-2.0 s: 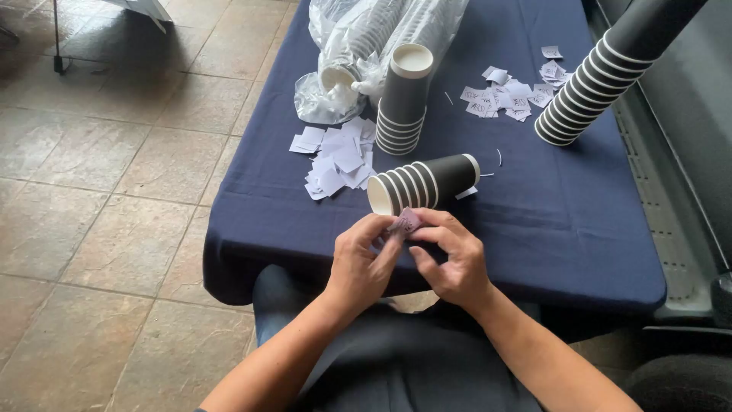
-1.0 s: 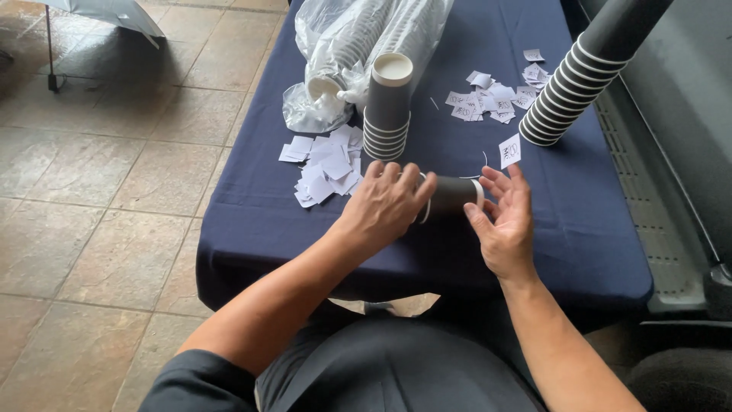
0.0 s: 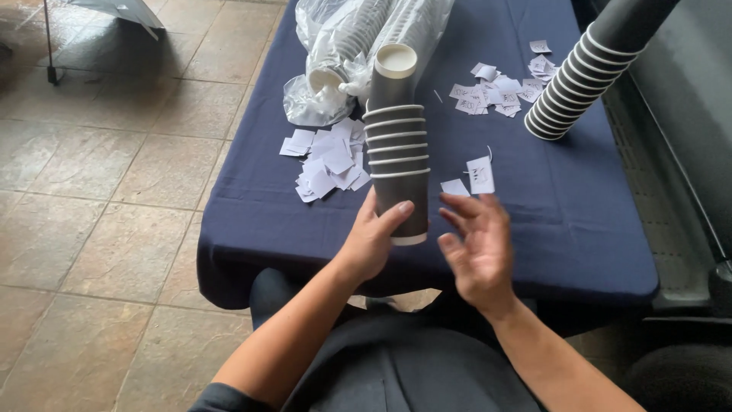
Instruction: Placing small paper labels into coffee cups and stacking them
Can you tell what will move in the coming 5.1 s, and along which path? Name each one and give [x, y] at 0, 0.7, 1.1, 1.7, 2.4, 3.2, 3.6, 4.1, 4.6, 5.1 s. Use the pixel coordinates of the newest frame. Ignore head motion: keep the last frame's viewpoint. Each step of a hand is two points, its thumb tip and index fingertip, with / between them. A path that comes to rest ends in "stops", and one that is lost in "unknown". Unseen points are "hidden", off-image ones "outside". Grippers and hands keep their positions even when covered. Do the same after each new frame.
short stack of black paper cups: [399, 174] [403, 173] [386, 183] [402, 178] [400, 179] [434, 188] [438, 194] [532, 168] [418, 243] [365, 171]
black paper cup: [404, 207] [405, 210] [395, 220] [401, 212] [397, 214] [416, 222] [418, 229] [401, 227] [394, 175] [362, 141]
black paper cup: hidden hidden hidden hidden hidden hidden hidden [498, 196] [425, 275] [371, 213]
white MC logo sticker: [480, 175] [442, 213] [449, 214] [429, 213] [413, 213] [420, 236] [427, 242] [407, 238] [402, 189] hidden
left hand: [413, 205]/[406, 183] [391, 201]/[392, 170] [415, 218]/[397, 179] [388, 186]/[394, 171] [396, 198]/[388, 176] [438, 251]/[417, 179] [431, 235]/[416, 194] [416, 225]/[403, 199] [391, 188]/[384, 151] [384, 189]/[339, 143]
right hand: [441, 239]/[485, 190] [464, 216]/[457, 213] [470, 214]/[462, 210] [445, 214]/[442, 216] [421, 214]/[420, 215] [406, 214]/[427, 177] [419, 207]/[435, 183] [540, 163]/[520, 143] [403, 258]/[400, 224] [454, 123]/[454, 121]

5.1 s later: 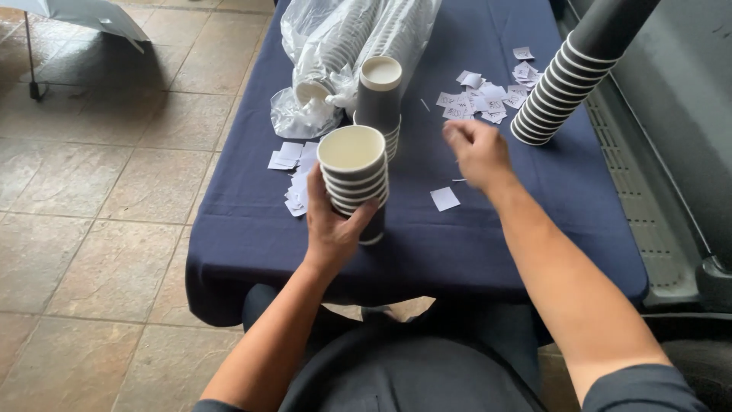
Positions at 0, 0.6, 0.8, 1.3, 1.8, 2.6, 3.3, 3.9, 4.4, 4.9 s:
black paper cup: [365, 224] [350, 210] [356, 212] stops
white MC logo sticker: hidden [464, 109] [459, 111] [429, 221] [434, 209] [440, 212] stops
left hand: [377, 200]/[330, 155] [369, 200]/[317, 157] [366, 204]/[301, 162] [408, 219]/[410, 218] [415, 213]/[417, 215] [430, 223]/[430, 218] stops
right hand: [444, 130]/[445, 129] [462, 112]/[472, 107] [462, 106]/[463, 102] [431, 219]/[440, 196] [433, 212]/[457, 201] [430, 229]/[434, 221] stops

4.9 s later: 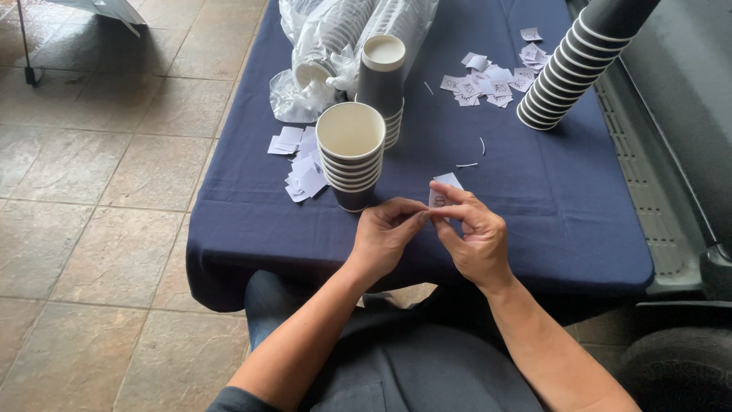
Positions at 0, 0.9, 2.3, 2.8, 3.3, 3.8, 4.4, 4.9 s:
short stack of black paper cups: [351, 156] [351, 156] [351, 156] [351, 156] [351, 157] [370, 171] [385, 180] [386, 181]
black paper cup: [350, 132] [350, 132] [350, 132] [350, 132] [350, 132] [357, 112] [381, 126] [382, 127]
black paper cup: [353, 200] [353, 200] [353, 200] [353, 200] [353, 199] [377, 206] [387, 215] [389, 216]
white MC logo sticker: [439, 199] [435, 203] [443, 196] [397, 216] [429, 191] [450, 173] [404, 218] [400, 217]
left hand: [428, 215]/[429, 210] [425, 216]/[425, 211] [314, 198]/[322, 189] [388, 236]/[395, 216] [372, 200]/[317, 157] [379, 181]/[383, 177] [386, 181]/[387, 190] [385, 184]/[384, 190]
right hand: [430, 217]/[429, 211] [426, 220]/[429, 212] [465, 196]/[461, 197] [413, 228]/[408, 214] [439, 205]/[440, 201] [452, 207]/[457, 186] [412, 218]/[414, 224] [406, 218]/[408, 221]

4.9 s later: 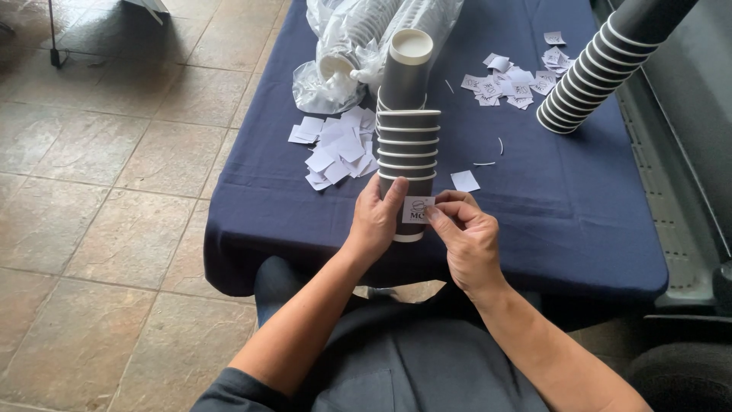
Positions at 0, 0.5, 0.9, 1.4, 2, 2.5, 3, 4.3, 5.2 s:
short stack of black paper cups: [407, 173] [411, 176] [434, 184] [435, 182] [443, 189] [467, 194] [434, 256] [386, 142] [391, 140]
black paper cup: [408, 118] [417, 123] [450, 133] [453, 141] [460, 145] [498, 141] [418, 211] hidden hidden
black paper cup: [406, 208] [408, 211] [419, 220] [417, 216] [423, 224] [433, 242] [361, 157] [387, 123] [393, 115]
black paper cup: hidden hidden hidden hidden hidden hidden [447, 290] [380, 185] [387, 185]
white MC logo sticker: [419, 209] [419, 212] [423, 223] [413, 224] [423, 232] [429, 242] [361, 159] hidden hidden
left hand: [407, 175]/[403, 182] [433, 207]/[404, 171] [428, 206]/[422, 187] [438, 229]/[416, 165] [446, 241]/[417, 173] [451, 263]/[442, 218] [341, 144]/[356, 133] [397, 180]/[352, 133] [425, 200]/[426, 201]
right hand: [425, 210]/[426, 213] [424, 208]/[434, 208] [427, 193]/[434, 163] [415, 210]/[440, 174] [422, 191]/[437, 162] [480, 193]/[441, 176] [431, 262]/[413, 235] [489, 86]/[494, 91] [453, 195]/[448, 198]

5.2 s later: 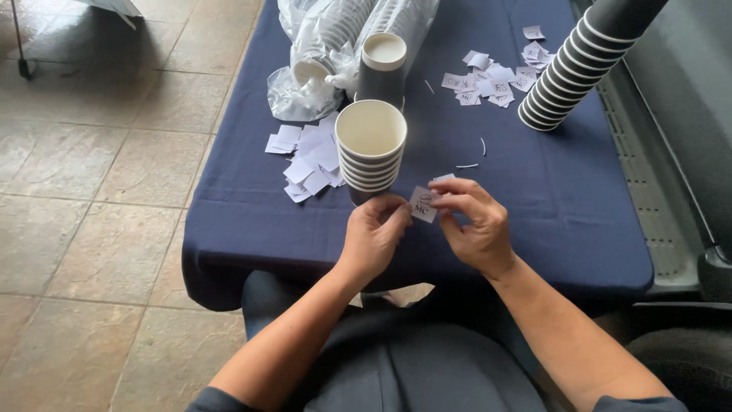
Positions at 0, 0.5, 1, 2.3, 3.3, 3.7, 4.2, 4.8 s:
white MC logo sticker: [424, 205] [419, 200] [415, 208] [424, 209] [420, 210] [416, 216] [442, 198] [436, 204]
white sticker backing paper: hidden hidden hidden hidden hidden [410, 215] [302, 198] [329, 182]
left hand: [408, 207]/[409, 208] [415, 214]/[415, 215] [416, 219]/[417, 214] [420, 223]/[420, 219] [417, 220]/[417, 217] [420, 230]/[422, 224] [399, 242]/[397, 231] [399, 243]/[399, 222]
right hand: [436, 202]/[430, 207] [418, 216]/[419, 210] [419, 220]/[420, 213] [423, 224]/[422, 221] [421, 225]/[422, 220] [427, 222]/[426, 222] [446, 209]/[443, 211] [425, 224]/[425, 223]

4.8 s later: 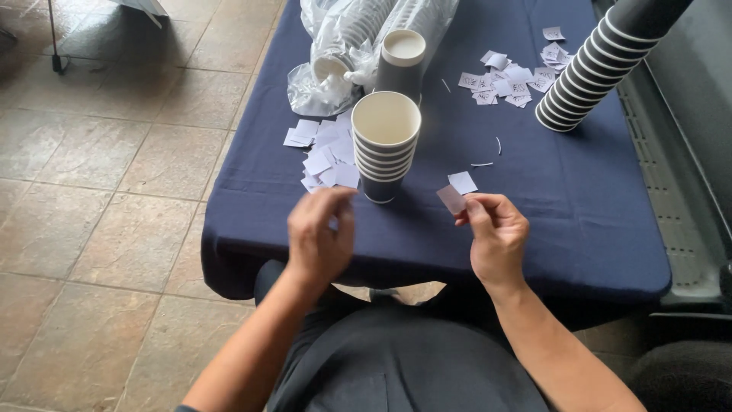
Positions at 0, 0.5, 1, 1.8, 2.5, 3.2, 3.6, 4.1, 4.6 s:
short stack of black paper cups: [385, 145] [385, 145] [385, 145] [414, 175] [400, 165] [406, 169] [425, 179] [421, 182] [432, 181]
black paper cup: [387, 120] [387, 120] [387, 120] [419, 129] [401, 110] [410, 115] [436, 124] [433, 131] [446, 133]
black paper cup: [382, 191] [382, 191] [382, 191] [408, 221] [398, 202] [403, 206] [414, 217] [409, 222] [418, 218]
white MC logo sticker: [452, 199] [416, 216] [458, 170] [484, 137] [417, 208] [417, 208] [417, 215] [410, 225] [415, 222]
left hand: [413, 237]/[414, 217] [406, 234]/[411, 216] [377, 187]/[344, 134] [436, 214]/[415, 172] [398, 173]/[397, 170] [427, 197]/[402, 178] [431, 217]/[416, 163] [430, 222]/[410, 165] [442, 240]/[405, 149]
right hand: [441, 218]/[440, 217] [437, 215]/[436, 206] [462, 208]/[468, 180] [467, 197]/[489, 150] [429, 207]/[430, 213] [421, 204]/[428, 208] [432, 191]/[433, 168] [426, 195]/[429, 159] [428, 191]/[445, 157]

